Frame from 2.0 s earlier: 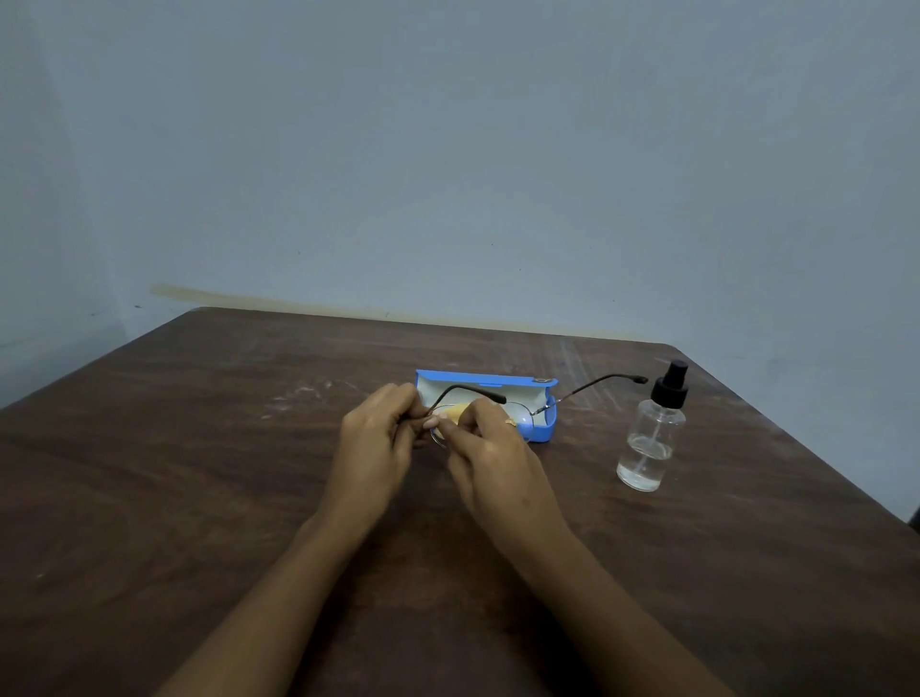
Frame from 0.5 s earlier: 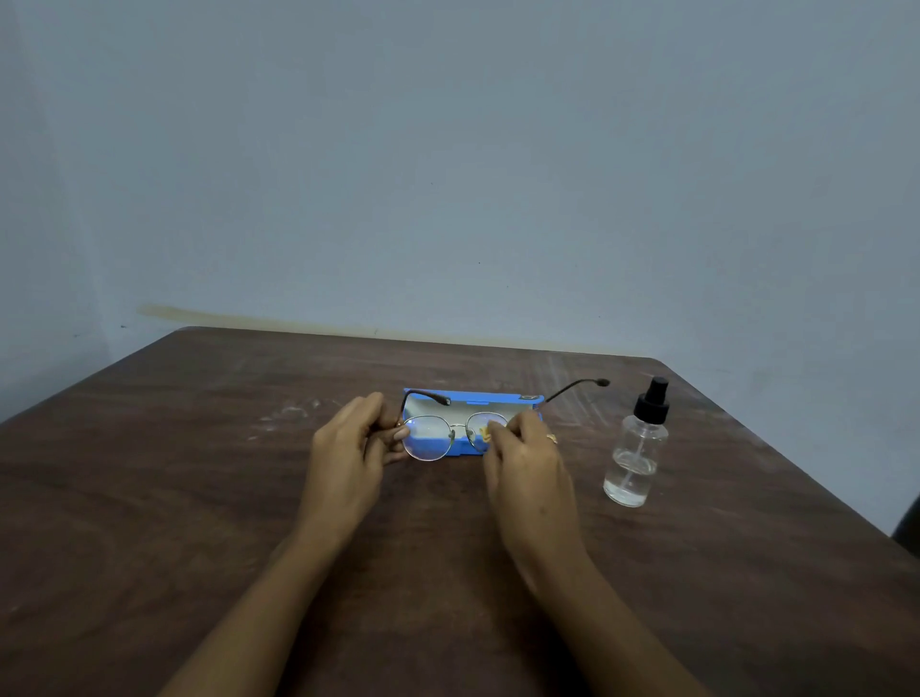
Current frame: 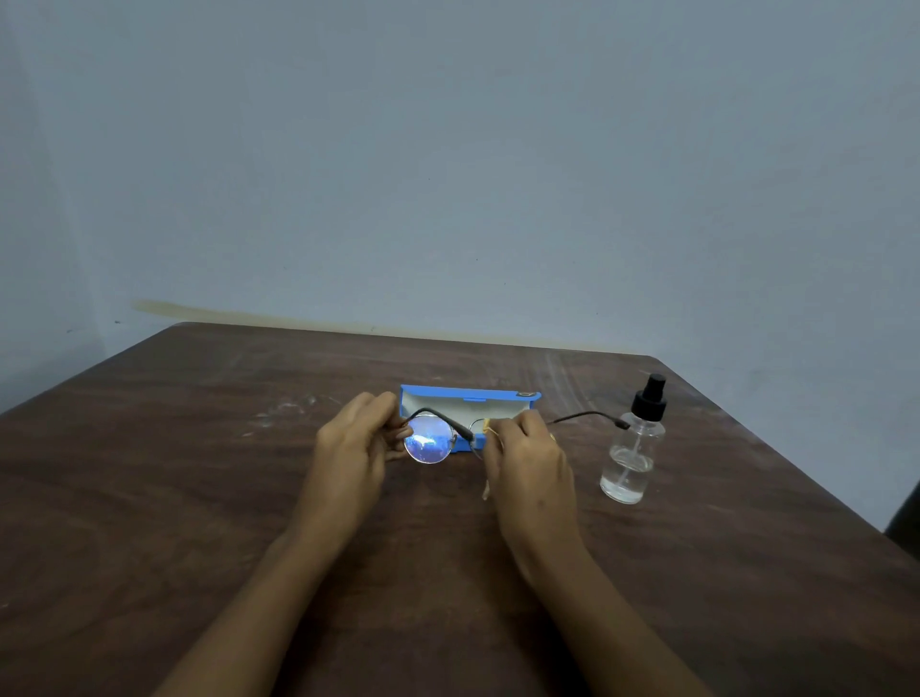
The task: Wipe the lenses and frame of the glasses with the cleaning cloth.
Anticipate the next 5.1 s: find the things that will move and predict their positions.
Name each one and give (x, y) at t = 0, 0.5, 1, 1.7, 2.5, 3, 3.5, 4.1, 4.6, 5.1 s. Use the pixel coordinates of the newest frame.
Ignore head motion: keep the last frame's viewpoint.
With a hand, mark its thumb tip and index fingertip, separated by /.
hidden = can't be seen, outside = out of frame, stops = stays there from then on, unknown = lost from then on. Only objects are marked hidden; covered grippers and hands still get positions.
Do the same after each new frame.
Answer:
round wire-frame glasses: (463, 434) (441, 431) (459, 431) (442, 431) (449, 433) (437, 408) (454, 397) (463, 375) (450, 382) (470, 378)
yellow cleaning cloth: (489, 430) (467, 441) (498, 433) (468, 441) (481, 450) (494, 458) (498, 429) (469, 415) (446, 402) (432, 416)
left hand: (366, 430)/(393, 436) (353, 438)/(370, 429) (362, 433)/(399, 432) (352, 434)/(370, 427) (358, 438)/(382, 431) (368, 403)/(365, 412) (386, 397)/(384, 414) (402, 393)/(407, 408) (412, 399)/(413, 415) (404, 405)/(417, 407)
right hand: (492, 446)/(490, 451) (467, 443)/(461, 437) (502, 443)/(499, 444) (470, 445)/(462, 438) (485, 437)/(481, 438) (503, 422)/(495, 424) (505, 413)/(513, 394) (458, 418)/(468, 389) (458, 403)/(451, 372) (446, 415)/(440, 391)

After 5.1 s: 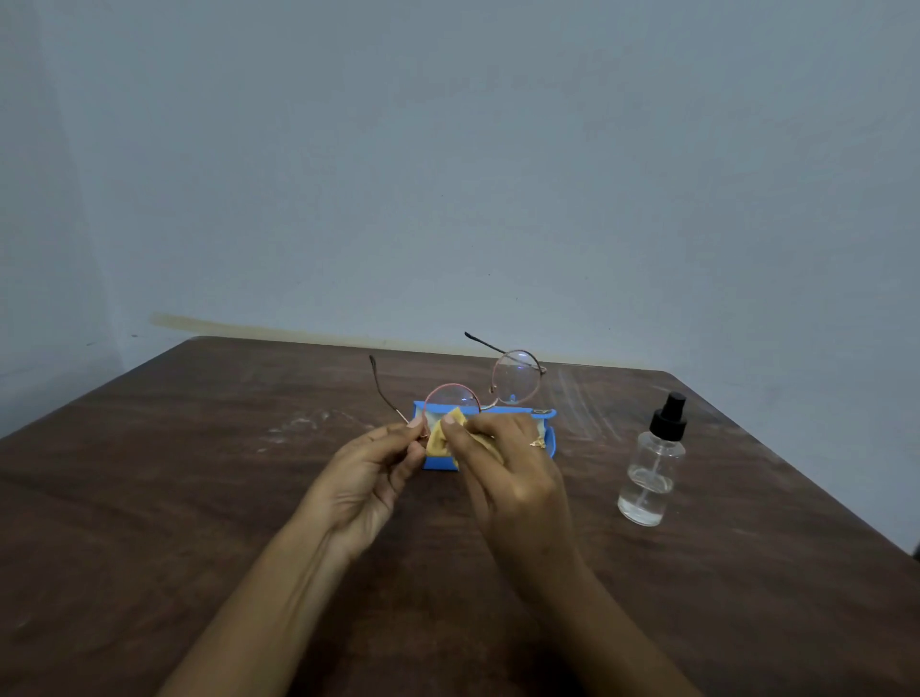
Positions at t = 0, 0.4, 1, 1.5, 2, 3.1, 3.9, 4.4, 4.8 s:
round wire-frame glasses: (486, 397) (491, 403) (499, 406) (501, 408) (488, 407) (497, 408) (502, 427) (499, 423) (499, 418)
yellow cleaning cloth: (448, 435) (472, 428) (467, 433) (476, 433) (474, 441) (467, 444) (550, 413) (531, 423) (515, 442)
left hand: (419, 423)/(433, 426) (428, 424)/(426, 437) (438, 433)/(438, 448) (435, 434)/(437, 443) (425, 428)/(429, 438) (433, 434)/(434, 445) stops
right hand: (462, 434)/(456, 409) (488, 423)/(484, 405) (482, 426)/(477, 400) (489, 428)/(481, 407) (484, 438)/(481, 427) (489, 433)/(480, 421) (566, 402)/(563, 381) (544, 412)/(538, 398) (527, 424)/(525, 424)

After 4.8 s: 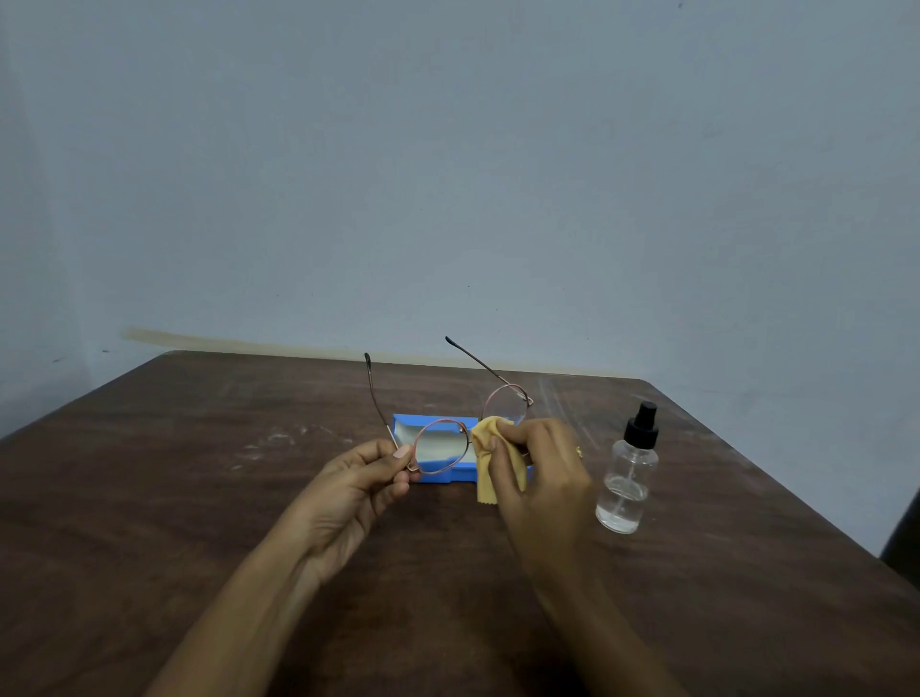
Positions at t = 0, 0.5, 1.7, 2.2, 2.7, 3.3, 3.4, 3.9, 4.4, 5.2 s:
yellow cleaning cloth: (492, 454) (506, 455) (517, 444) (508, 458) (517, 451) (512, 453) (513, 453) (512, 453) (502, 444) (526, 444)
left hand: (409, 448)/(408, 458) (410, 449)/(412, 456) (416, 455)/(413, 463) (411, 455)/(414, 462) (412, 455)/(412, 463) (399, 433)/(408, 446) (397, 427)/(407, 446) (395, 428)/(405, 445) (405, 437)/(412, 457) (407, 438)/(412, 460)
right hand: (503, 436)/(501, 435) (506, 440)/(508, 439) (527, 423)/(525, 420) (521, 434)/(524, 430) (529, 426)/(532, 423) (522, 430)/(520, 421) (523, 431)/(520, 421) (517, 433)/(515, 422) (507, 428)/(506, 420) (539, 420)/(538, 414)

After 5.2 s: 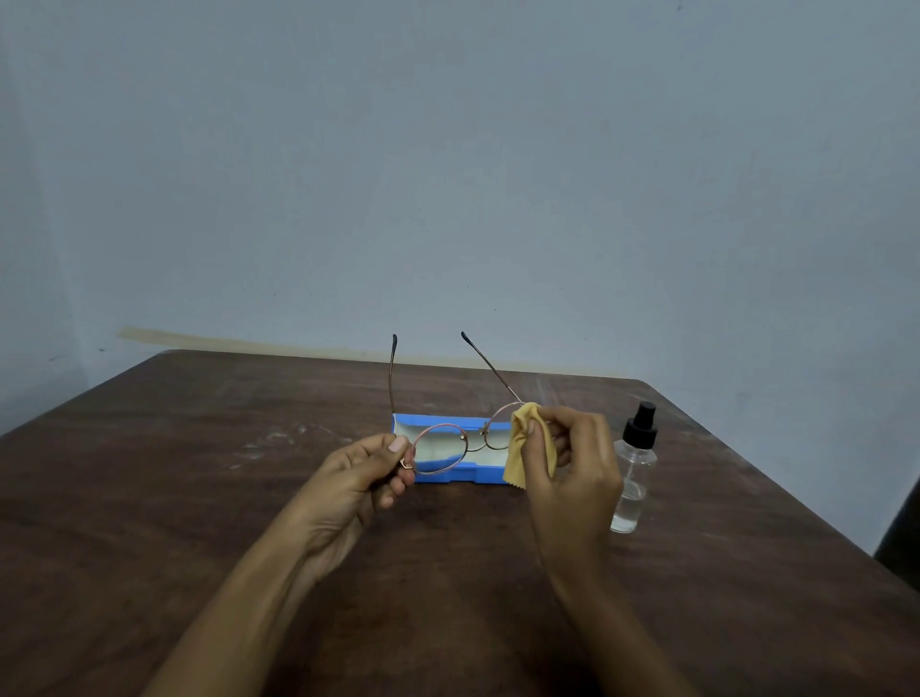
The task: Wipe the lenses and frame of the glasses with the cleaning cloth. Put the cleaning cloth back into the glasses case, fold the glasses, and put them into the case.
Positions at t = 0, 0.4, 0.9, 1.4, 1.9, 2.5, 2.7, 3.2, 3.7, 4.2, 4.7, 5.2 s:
round wire-frame glasses: (474, 440) (470, 429) (473, 435) (467, 429) (470, 436) (479, 435) (480, 432) (458, 452) (465, 484) (484, 507) (488, 511) (482, 500)
yellow cleaning cloth: (526, 444) (498, 461) (514, 452) (485, 471) (483, 476) (447, 478) (470, 466) (511, 458) (565, 473) (604, 558) (609, 565) (655, 588)
left hand: (407, 438)/(413, 460) (404, 438)/(412, 456) (407, 440)/(413, 457) (405, 440)/(415, 455) (409, 440)/(416, 460) (421, 445)/(431, 465) (416, 444)/(422, 467) (390, 433)/(396, 465) (393, 448)/(401, 477) (415, 465)/(423, 493) (421, 471)/(427, 490) (411, 468)/(416, 494)
right hand: (539, 420)/(538, 414) (505, 436)/(506, 434) (523, 429)/(522, 426) (493, 447)/(496, 444) (486, 447)/(490, 451) (449, 461)/(452, 458) (481, 445)/(479, 441) (507, 434)/(524, 417) (557, 456)/(587, 435) (609, 528)/(599, 518) (625, 541)/(615, 511) (556, 475)/(556, 457)

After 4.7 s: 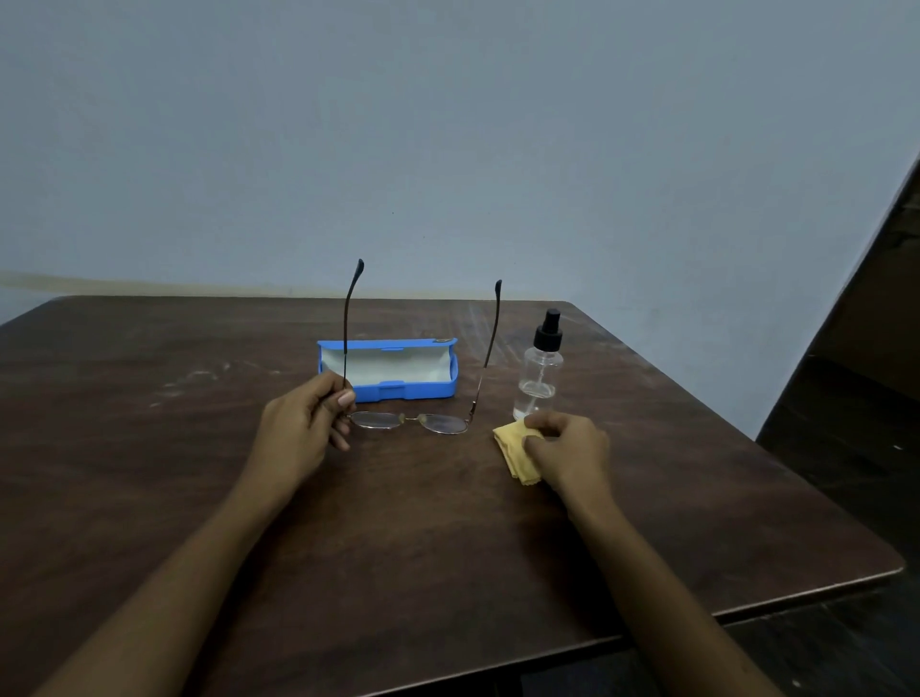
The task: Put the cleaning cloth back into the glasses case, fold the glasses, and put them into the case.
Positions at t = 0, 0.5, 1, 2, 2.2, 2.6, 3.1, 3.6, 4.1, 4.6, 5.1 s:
round wire-frame glasses: (411, 418) (404, 408) (397, 400) (403, 405) (405, 404) (399, 405) (395, 410) (395, 408) (395, 405) (384, 395) (389, 405)
yellow cleaning cloth: (519, 451) (547, 459) stops
left hand: (344, 388)/(352, 405) (334, 385)/(340, 408) (328, 387)/(334, 395) (334, 392)/(352, 383) (335, 388)/(355, 376) (319, 389)/(357, 363) (317, 394)/(350, 347) (330, 397)/(364, 383) (338, 402)/(337, 401) (319, 394)/(320, 398) (327, 402)/(328, 408)
right hand: (536, 433)/(529, 410) (472, 381)/(473, 365) (459, 386)/(458, 380) (466, 394)/(454, 393) (471, 393)/(454, 389) (459, 392)/(446, 387) (455, 395)/(453, 366) (457, 393)/(451, 347) (454, 388)/(446, 363) (448, 400)/(452, 385) (449, 406)/(448, 397)

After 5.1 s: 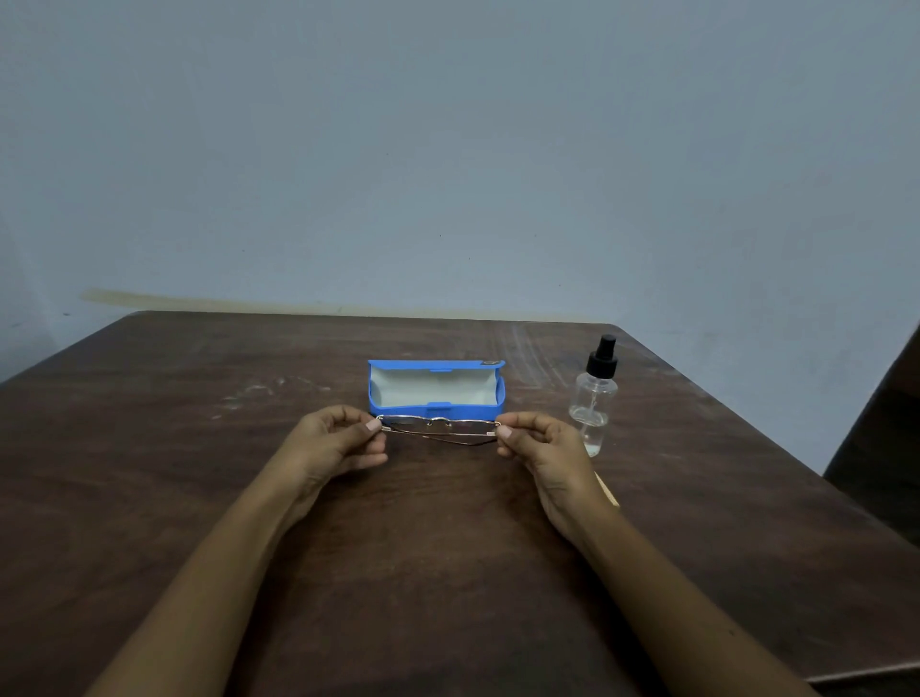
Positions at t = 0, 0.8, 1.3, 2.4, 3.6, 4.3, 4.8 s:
round wire-frame glasses: (438, 427) (437, 443) stops
yellow cleaning cloth: (607, 489) (607, 489) (607, 489) (593, 489) (586, 473) (571, 457) (541, 436)
left hand: (378, 422)/(379, 427) (381, 448)/(380, 456) (384, 451)/(377, 455) (553, 462)/(581, 451) (566, 450)/(562, 423) (526, 410)/(540, 425) (481, 379)/(501, 397)
right hand: (497, 430)/(497, 421) (499, 435)/(491, 425) (507, 433)/(494, 424) (605, 448)/(583, 438) (578, 442)/(568, 421) (578, 452)/(566, 418) (559, 457)/(570, 454)

